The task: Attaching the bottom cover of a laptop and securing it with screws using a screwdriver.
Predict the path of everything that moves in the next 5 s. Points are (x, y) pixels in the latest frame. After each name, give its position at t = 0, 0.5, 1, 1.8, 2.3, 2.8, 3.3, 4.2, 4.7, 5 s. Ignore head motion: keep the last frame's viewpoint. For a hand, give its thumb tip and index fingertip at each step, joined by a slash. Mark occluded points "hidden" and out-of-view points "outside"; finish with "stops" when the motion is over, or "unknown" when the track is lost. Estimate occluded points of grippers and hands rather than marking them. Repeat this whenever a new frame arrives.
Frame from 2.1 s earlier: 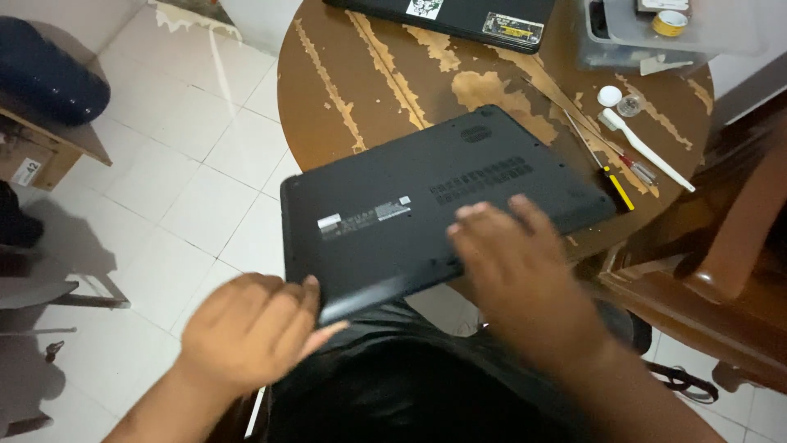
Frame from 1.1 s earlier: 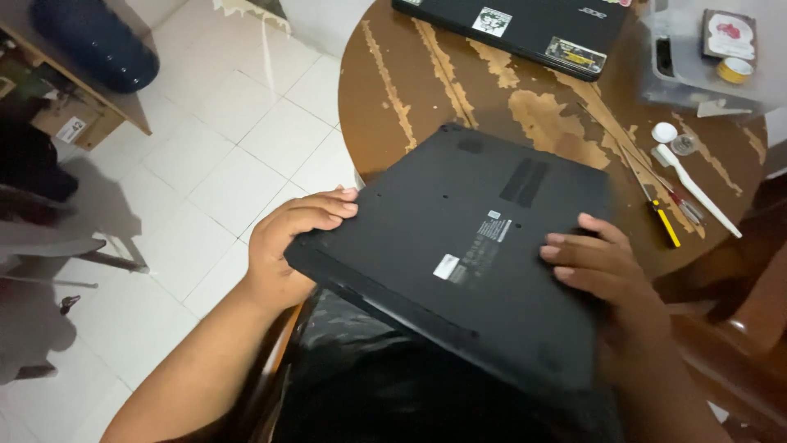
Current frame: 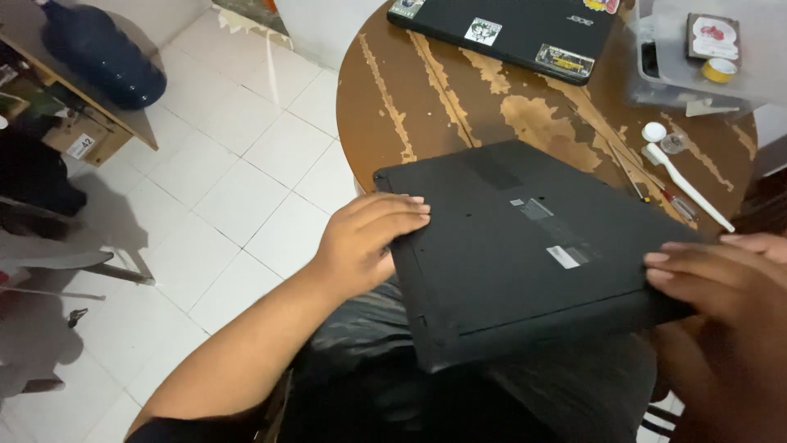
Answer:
black upside-down laptop: (523, 246) (514, 241) (464, 215) (489, 210) (481, 208) (469, 221) (473, 197) (458, 170) (451, 163) (451, 163)
left hand: (406, 225)/(424, 222) (424, 243)/(450, 231) (444, 242)/(464, 233) (399, 230)/(401, 211) (408, 242)/(429, 226) (436, 270)/(434, 274) (443, 260)/(442, 258) (462, 241)/(481, 218) (457, 240)/(459, 219) (455, 238)/(460, 219)
right hand: (651, 311)/(660, 281) (606, 345)/(581, 314) (548, 319)/(547, 287) (616, 295)/(608, 258) (549, 280)/(547, 262) (523, 325)/(523, 295) (520, 282)/(516, 270) (637, 168)/(644, 147) (666, 132)/(674, 129) (687, 124)/(697, 130)

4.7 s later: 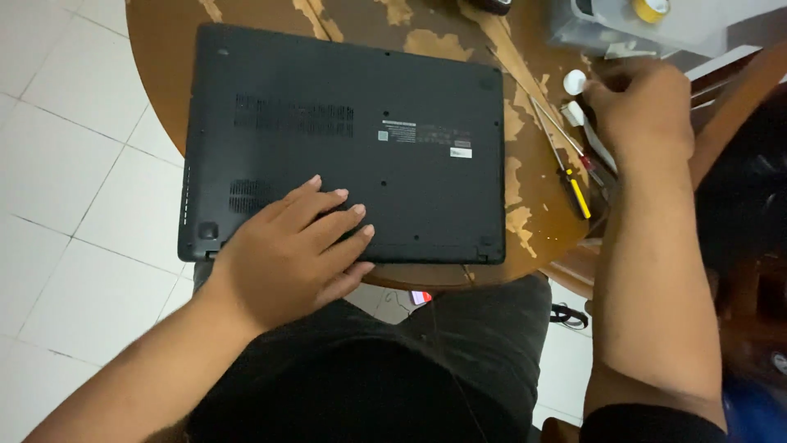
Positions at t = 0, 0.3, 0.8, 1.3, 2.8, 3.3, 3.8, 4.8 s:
yellow and black screwdriver: (564, 174) (564, 174) (564, 174) (586, 164) (609, 212) (616, 211) (668, 212) (625, 205)
left hand: (370, 264)/(369, 238) (368, 264)/(371, 238) (364, 264)/(372, 240) (378, 278)/(403, 234) (385, 287)/(408, 235) (389, 285)/(409, 235) (389, 286)/(409, 236) (497, 223)/(494, 203)
right hand: (589, 84)/(594, 78) (616, 81)/(626, 89) (522, 197)/(524, 166) (593, 184)/(605, 181) (631, 214)/(669, 216) (634, 214)/(677, 213) (708, 221)/(734, 221) (660, 210)/(662, 205)

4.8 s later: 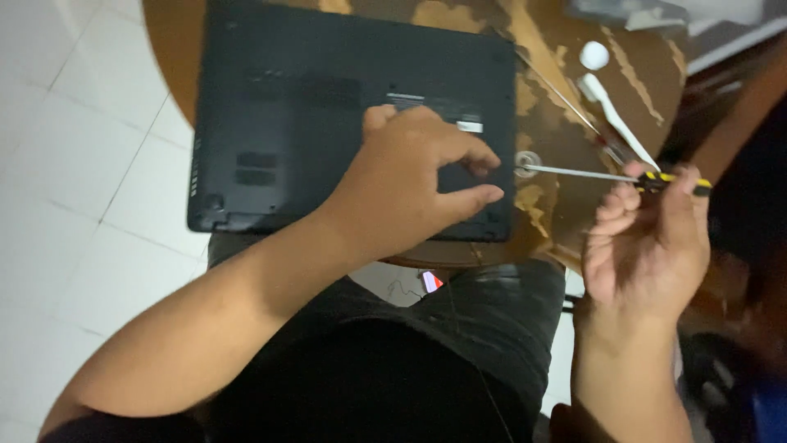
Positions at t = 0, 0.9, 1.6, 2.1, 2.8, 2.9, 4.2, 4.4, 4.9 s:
yellow and black screwdriver: (639, 180) (641, 184) (727, 195) (723, 201) (652, 238) (655, 241) (701, 310) (689, 343) (657, 347)
tiny laptop screw: hidden (532, 172) (610, 161) (603, 170) (515, 241) (512, 243) (514, 248) (512, 244) (504, 240)
left hand: (498, 193)/(495, 174) (541, 188)/(543, 185) (528, 153)/(543, 158) (513, 143)/(571, 127) (532, 295)/(528, 261) (534, 291)/(533, 259) (492, 234)/(503, 228) stops
right hand: (677, 182)/(679, 177) (685, 178)/(672, 179) (780, 200)/(760, 195) (777, 204)/(754, 204) (700, 229)/(695, 225) (699, 233)/(699, 226) (762, 344)/(772, 315) (740, 393)/(773, 365) (699, 388)/(743, 385)

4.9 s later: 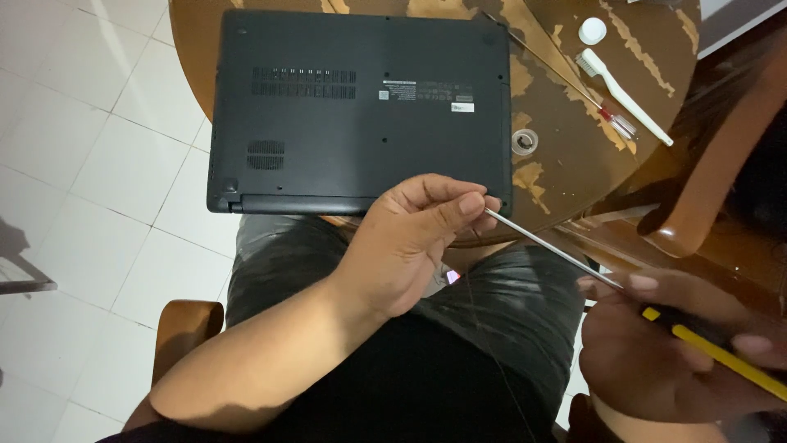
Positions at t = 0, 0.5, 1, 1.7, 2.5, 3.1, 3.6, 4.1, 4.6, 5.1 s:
yellow and black screwdriver: (642, 308) (642, 311) (641, 289) (640, 229) (641, 211) (569, 205) (448, 191) (456, 190) (433, 176) (439, 157)
tiny laptop screw: (484, 208) (482, 213) (479, 208) (477, 203) (488, 197) (445, 186) (370, 175) (380, 183) (371, 176) (374, 170)
left hand: (471, 204)/(478, 196) (472, 209)/(478, 203) (469, 206)/(475, 204) (477, 212)/(473, 198) (355, 144)/(360, 107) (370, 179)/(362, 107) (372, 183)/(376, 122) stops
right hand: (694, 354)/(734, 345) (761, 348)/(645, 296) (743, 338)/(735, 313) (695, 237)/(708, 225) (690, 216)/(702, 205) (591, 209)/(581, 203) (465, 177)/(471, 192) (450, 171)/(464, 200) (452, 178)/(466, 159) (462, 156)/(494, 112)

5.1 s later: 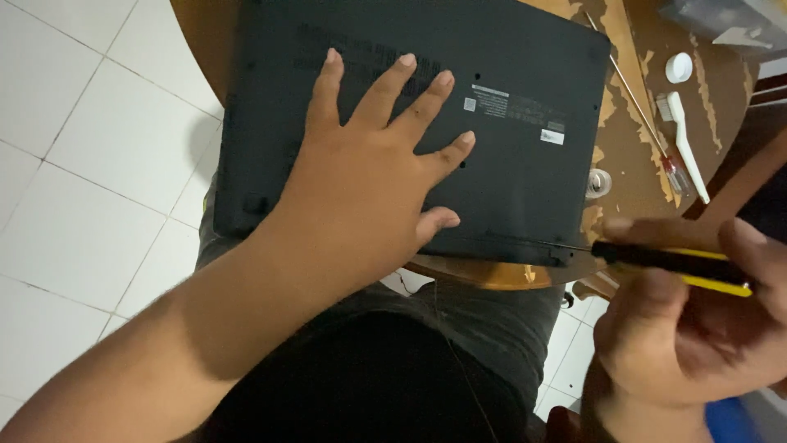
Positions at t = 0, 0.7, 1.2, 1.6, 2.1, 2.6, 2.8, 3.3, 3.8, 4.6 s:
yellow and black screwdriver: (605, 251) (621, 254) (623, 259) (630, 254) (605, 256) (601, 257) (611, 257) (603, 259) (616, 275) (605, 258)
right hand: (652, 269)/(729, 235) (709, 270)/(690, 224) (633, 268)/(649, 212) (646, 250)/outside (633, 257)/(669, 210) (608, 255)/(688, 214) (654, 264)/(681, 217) (637, 278)/(638, 225) (684, 303)/(642, 256) (615, 257)/(683, 250)

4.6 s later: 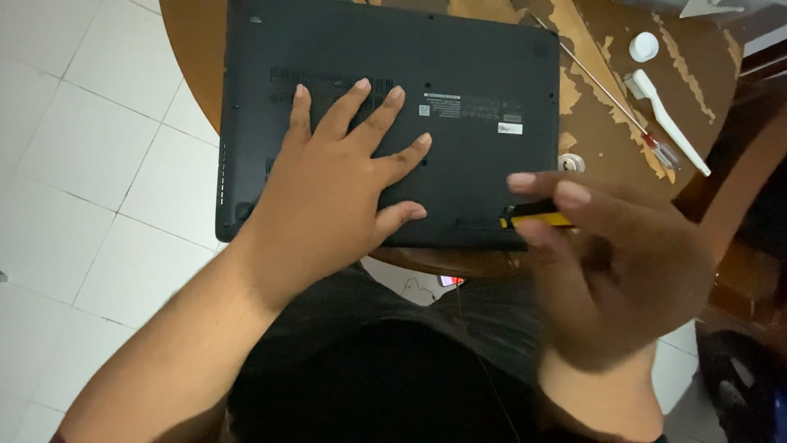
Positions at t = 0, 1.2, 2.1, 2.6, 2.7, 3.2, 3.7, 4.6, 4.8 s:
yellow and black screwdriver: (514, 218) (773, 155) (742, 153) (746, 161) (746, 159) (760, 151) (726, 145) (721, 142) (733, 143)
left hand: (423, 211)/(428, 142) (376, 251)/(397, 217) (384, 246)/(399, 217) (403, 253)/(395, 214) (413, 254)/(398, 218) (436, 203)/(407, 233) (578, 176)/(574, 156) (575, 168)/(576, 160) (600, 179)/(583, 174)
right hand: (530, 217)/(568, 198) (759, 140)/outside (750, 137)/outside (756, 144)/outside (759, 140)/outside (786, 134)/outside (767, 132)/outside (764, 127)/outside (778, 130)/outside

